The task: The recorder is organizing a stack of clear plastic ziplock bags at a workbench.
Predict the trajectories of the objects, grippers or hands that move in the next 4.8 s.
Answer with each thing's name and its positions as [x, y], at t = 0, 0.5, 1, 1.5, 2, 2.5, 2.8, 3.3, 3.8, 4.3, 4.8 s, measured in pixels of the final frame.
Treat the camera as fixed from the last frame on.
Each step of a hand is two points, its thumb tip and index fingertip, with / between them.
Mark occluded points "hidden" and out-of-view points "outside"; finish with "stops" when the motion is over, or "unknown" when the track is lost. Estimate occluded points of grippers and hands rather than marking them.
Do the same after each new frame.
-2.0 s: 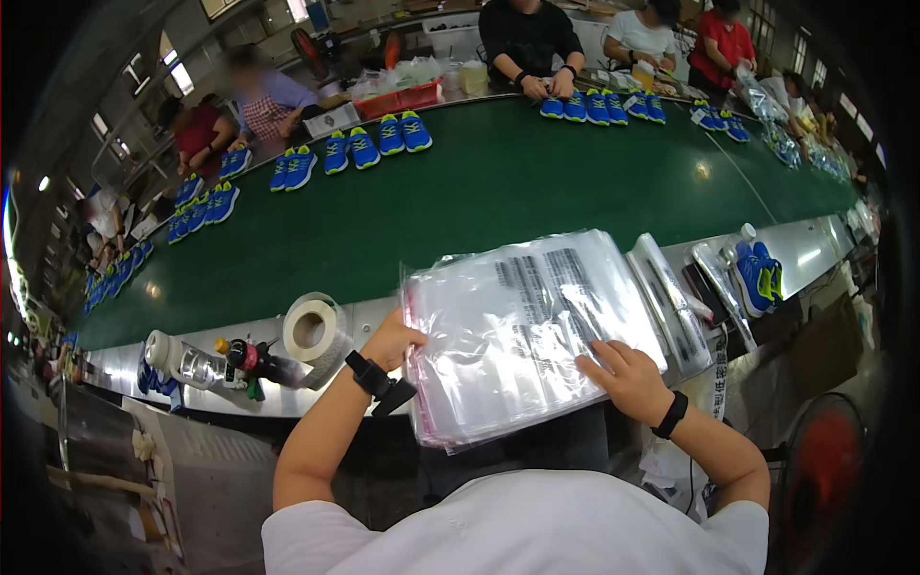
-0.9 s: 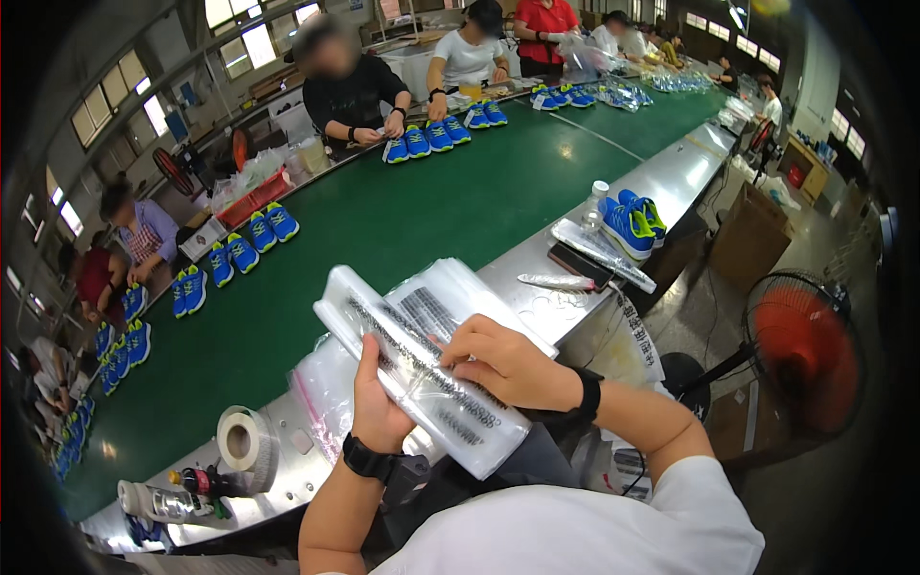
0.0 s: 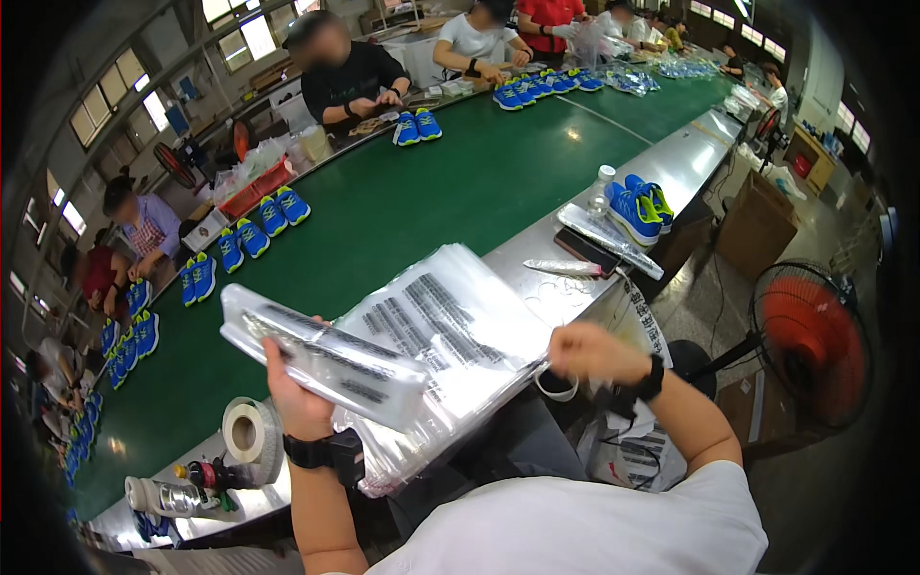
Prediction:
bundle of clear ziplock bags with pink seals: [325, 358] [372, 354] [429, 343] [429, 308] [417, 340] [403, 348] [407, 347] [408, 359] [404, 364] [406, 359] [426, 339]
left hand: [270, 337]/[305, 316] [361, 340]/[381, 324] [410, 361]/[418, 330] [411, 337]/[400, 326] [400, 360]/[415, 338] [412, 349]/[423, 332] [401, 341]/[424, 335] [418, 357]/[423, 343] [414, 367]/[418, 339] [411, 356]/[411, 337] [346, 388]/[353, 372]
right hand: [555, 362]/[559, 364] [471, 383]/[462, 326] [489, 361]/[469, 312] [487, 346]/[467, 300] [510, 322]/[486, 289] [468, 285]/[429, 308] [435, 359]/[426, 316] [435, 372]/[423, 329] [429, 378]/[422, 336] [449, 354]/[438, 331] [553, 262]/[540, 252]

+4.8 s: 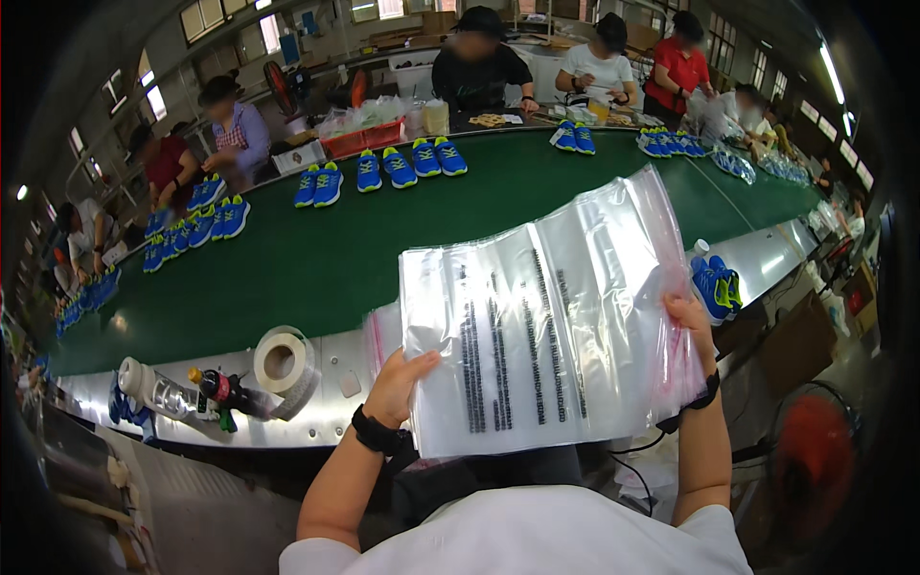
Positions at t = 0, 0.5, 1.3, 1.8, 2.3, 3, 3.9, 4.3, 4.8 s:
bundle of clear ziplock bags with pink seals: [549, 331] [576, 312] [622, 266] [623, 301] [612, 256] [541, 275] [507, 271] [503, 350] [507, 364]
left hand: [432, 354]/[440, 342] [468, 353]/[474, 331] [539, 271]/[495, 104] [576, 248]/[581, 203] [593, 178]/[581, 152] [445, 190]/[453, 176] [400, 296]/[411, 277] [409, 382]/[414, 374] [410, 397]/[408, 380]
right hand: [663, 302]/[653, 290] [686, 259]/[667, 247] [670, 209]/[640, 181] [617, 219]/[582, 210] [774, 168]/[686, 157] [657, 299]/[648, 283] [640, 220]/[623, 201] [555, 265]/[554, 247] [550, 282]/[534, 262]

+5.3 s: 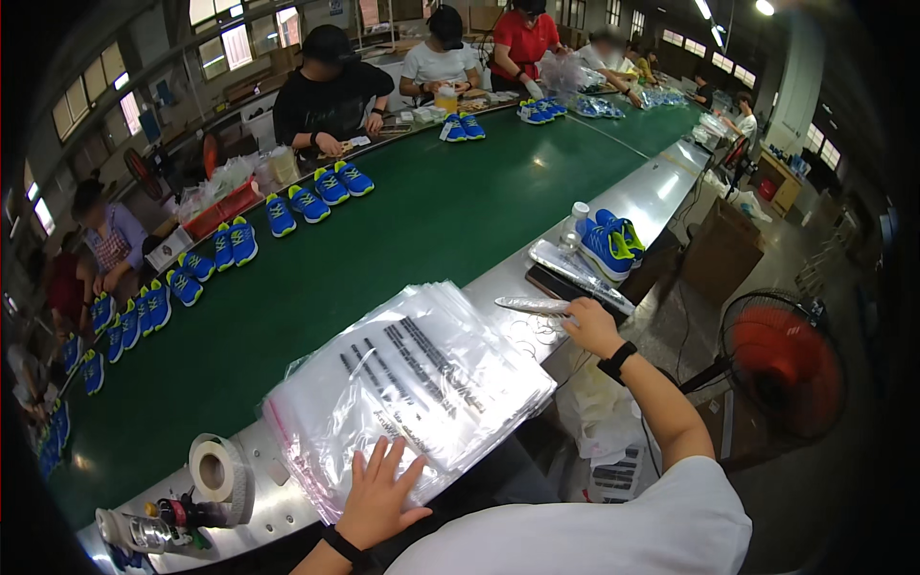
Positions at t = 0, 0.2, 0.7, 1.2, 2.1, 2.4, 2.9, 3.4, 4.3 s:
slim silver wrapped tool: [532, 305] [532, 305] [532, 305] [532, 305] [532, 305] [530, 300] [585, 257] hidden hidden
bunch of thin rubber bands: [536, 332] [536, 332] [516, 328] [556, 289] [572, 245] hidden hidden hidden hidden
left hand: [427, 512]/[422, 463] [426, 511]/[419, 463] [420, 510]/[414, 464] [426, 510]/[415, 465] [419, 506]/[400, 463] [418, 502]/[403, 462] [420, 499]/[404, 460] [433, 507]/[409, 466] [423, 504]/[397, 469]
right hand: [564, 326]/[567, 312] [540, 352]/[549, 323] [508, 339]/[512, 329] [557, 282]/[552, 290] [574, 254]/[579, 253] [547, 303]/[552, 295] [592, 272]/[599, 263] [588, 292]/[595, 283] [567, 277]/[576, 261]

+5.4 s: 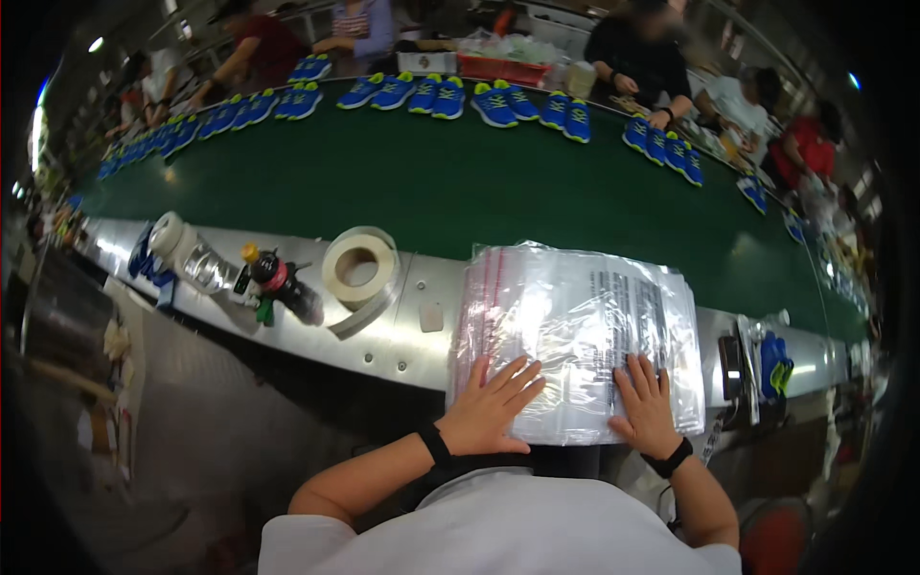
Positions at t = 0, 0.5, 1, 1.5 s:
roll of white labels: [358, 269] [358, 269] [359, 274] [347, 297]
left hand: [525, 448]/[541, 381] [530, 419]/[543, 364] [368, 343]/[359, 343] [430, 431]/[435, 426]
right hand: [607, 421]/[621, 374] [611, 394]/[629, 355] [617, 414]/[618, 385] [435, 423]/[431, 434]

